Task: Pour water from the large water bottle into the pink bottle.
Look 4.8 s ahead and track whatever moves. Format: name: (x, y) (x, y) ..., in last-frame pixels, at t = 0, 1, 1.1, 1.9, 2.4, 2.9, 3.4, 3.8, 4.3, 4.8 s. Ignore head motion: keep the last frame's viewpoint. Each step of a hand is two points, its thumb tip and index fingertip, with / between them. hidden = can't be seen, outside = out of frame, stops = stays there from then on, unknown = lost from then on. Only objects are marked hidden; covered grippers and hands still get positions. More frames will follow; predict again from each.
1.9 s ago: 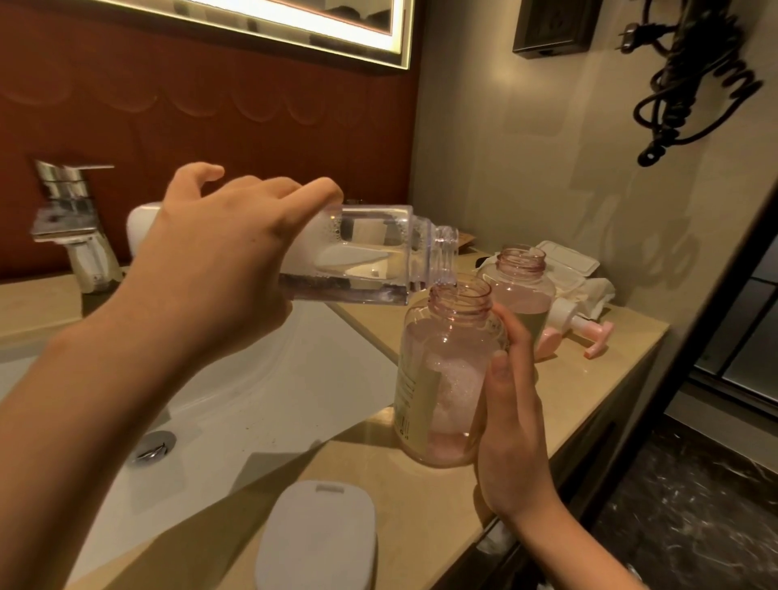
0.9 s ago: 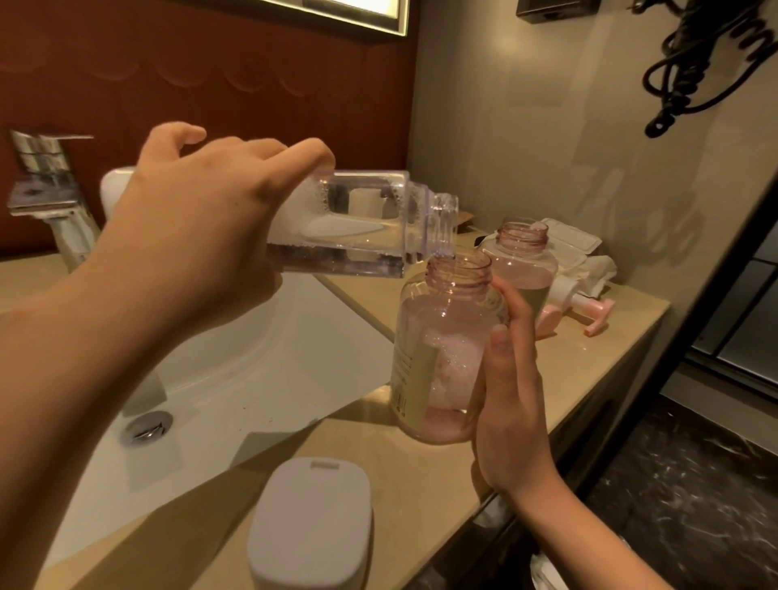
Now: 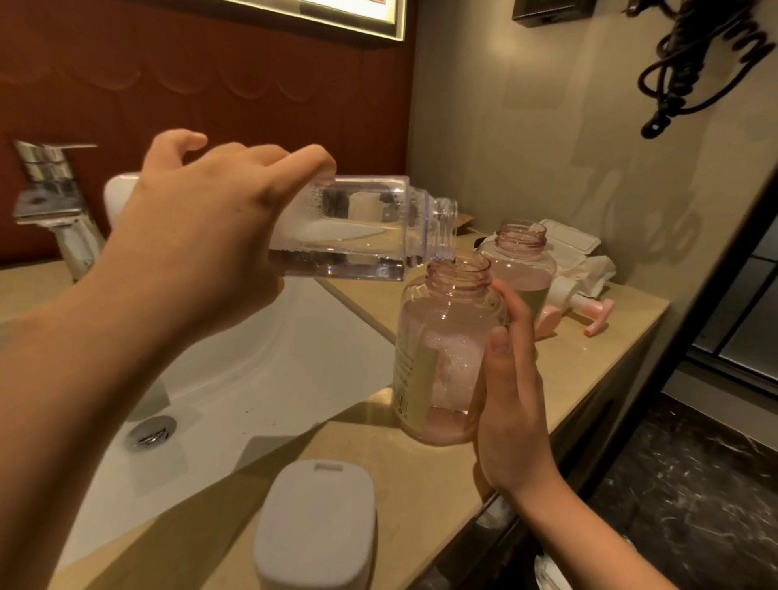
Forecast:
large clear water bottle: (301, 226) (301, 226) (300, 225) (302, 224) (302, 223) (302, 225) (307, 242) (330, 237) (204, 271) (211, 315)
pink translucent bottle: (447, 353) (449, 353) (448, 351) (448, 351) (448, 350) (448, 351) (440, 356) (435, 350) (430, 339) (430, 339)
pink translucent bottle: (519, 279) (519, 279) (519, 279) (519, 279) (519, 279) (519, 279) (519, 279) (519, 279) (519, 279) (510, 299)
left hand: (287, 269)/(325, 179) (283, 264)/(326, 176) (282, 266)/(324, 177) (284, 263)/(324, 177) (283, 261)/(325, 173) (283, 260)/(324, 175) (285, 301)/(325, 200) (300, 331)/(309, 214) (214, 414)/(171, 252) (195, 476)/(154, 315)
right hand: (497, 325)/(487, 276) (495, 326)/(482, 273) (493, 326)/(482, 272) (501, 320)/(479, 271) (503, 322)/(483, 273) (505, 324)/(487, 275) (514, 323)/(486, 271) (519, 321)/(496, 269) (531, 298)/(582, 262) (468, 299)/(538, 225)

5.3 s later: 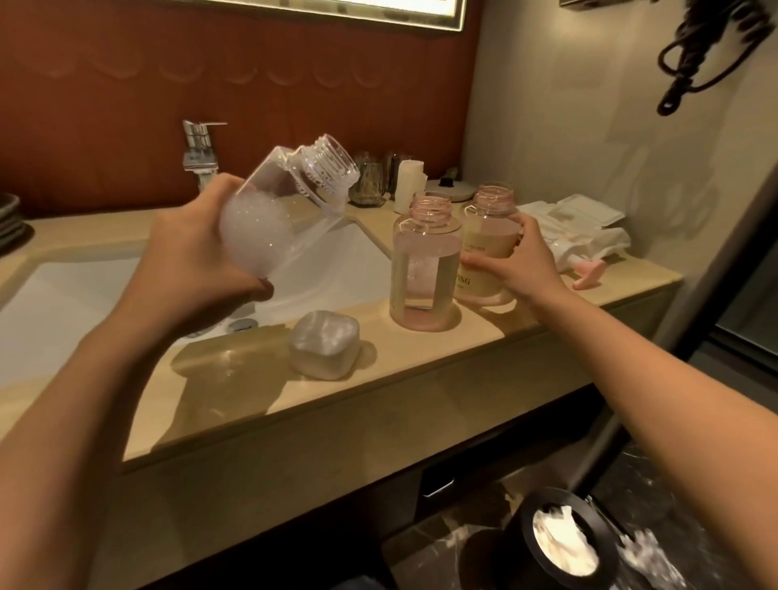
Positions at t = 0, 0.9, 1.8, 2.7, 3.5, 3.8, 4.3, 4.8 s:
large clear water bottle: (283, 209) (271, 219) (325, 192) (366, 138) (348, 167) (347, 172) (342, 171) (339, 172)
pink translucent bottle: (487, 247) (434, 319) (443, 258) (423, 253) (416, 237) stops
left hand: (274, 288)/(263, 196) (267, 297)/(255, 208) (318, 259)/(311, 183) (342, 193)/(353, 122) (332, 206)/(356, 142) stops
right hand: (459, 257)/(504, 209) (435, 330)/(411, 273) (427, 278)/(437, 221) (397, 285)/(456, 190) (399, 269)/(442, 187) stops

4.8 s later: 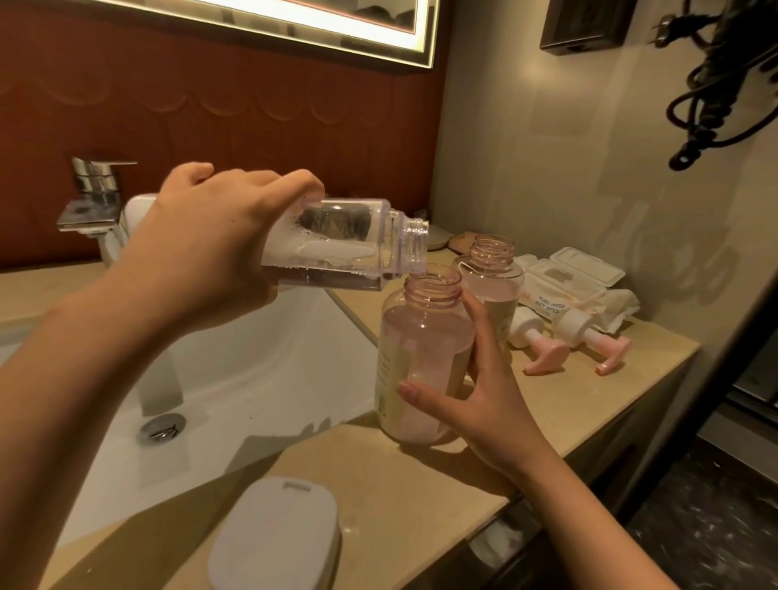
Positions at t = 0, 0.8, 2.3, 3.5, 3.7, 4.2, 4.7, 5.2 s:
right hand: (390, 401)/(451, 277) (397, 399)/(455, 279) (465, 336)/(446, 282) (470, 340)/(450, 277) stops

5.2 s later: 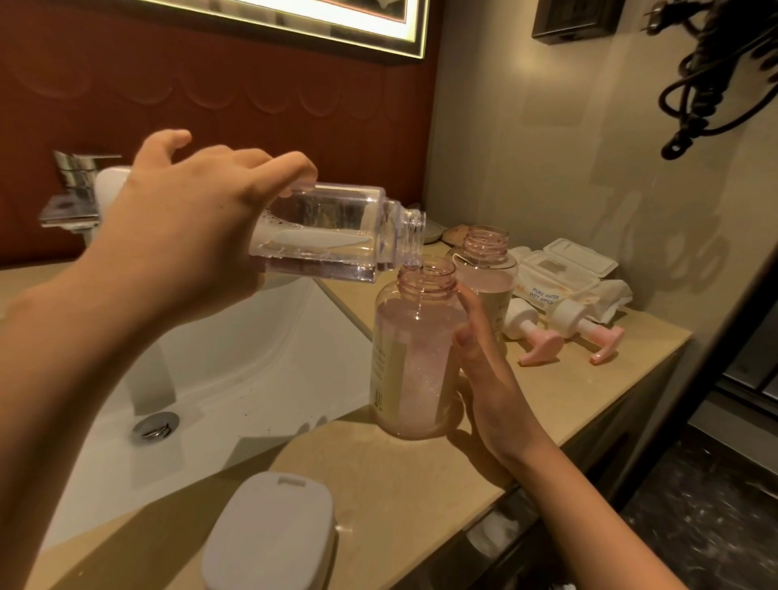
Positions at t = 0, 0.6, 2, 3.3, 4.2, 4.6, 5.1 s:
left hand: (278, 272)/(310, 189) (281, 271)/(309, 187) (277, 268)/(309, 184) (268, 254)/(305, 177) stops

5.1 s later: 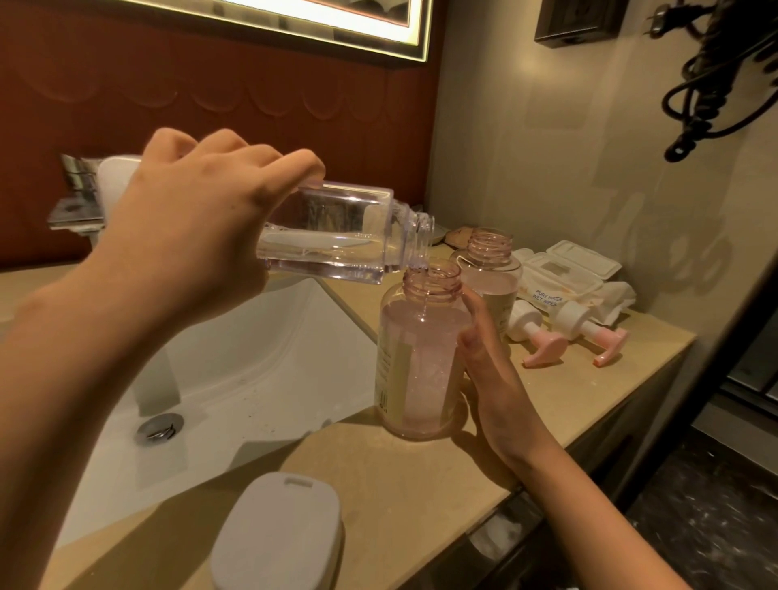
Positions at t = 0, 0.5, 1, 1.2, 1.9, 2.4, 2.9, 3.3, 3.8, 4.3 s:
left hand: (272, 256)/(312, 177) (267, 255)/(309, 174) (266, 253)/(312, 170) (258, 252)/(311, 168) (254, 251)/(308, 166) (250, 249)/(309, 166) (250, 248)/(309, 165) (248, 246)/(308, 165) (245, 241)/(308, 162) (241, 232)/(306, 161)
right hand: (466, 332)/(448, 273) (463, 336)/(443, 272) (462, 335)/(445, 273) (462, 338)/(447, 274) (459, 347)/(445, 276) (458, 340)/(443, 272) (462, 340)/(442, 275) (466, 337)/(448, 275) stops

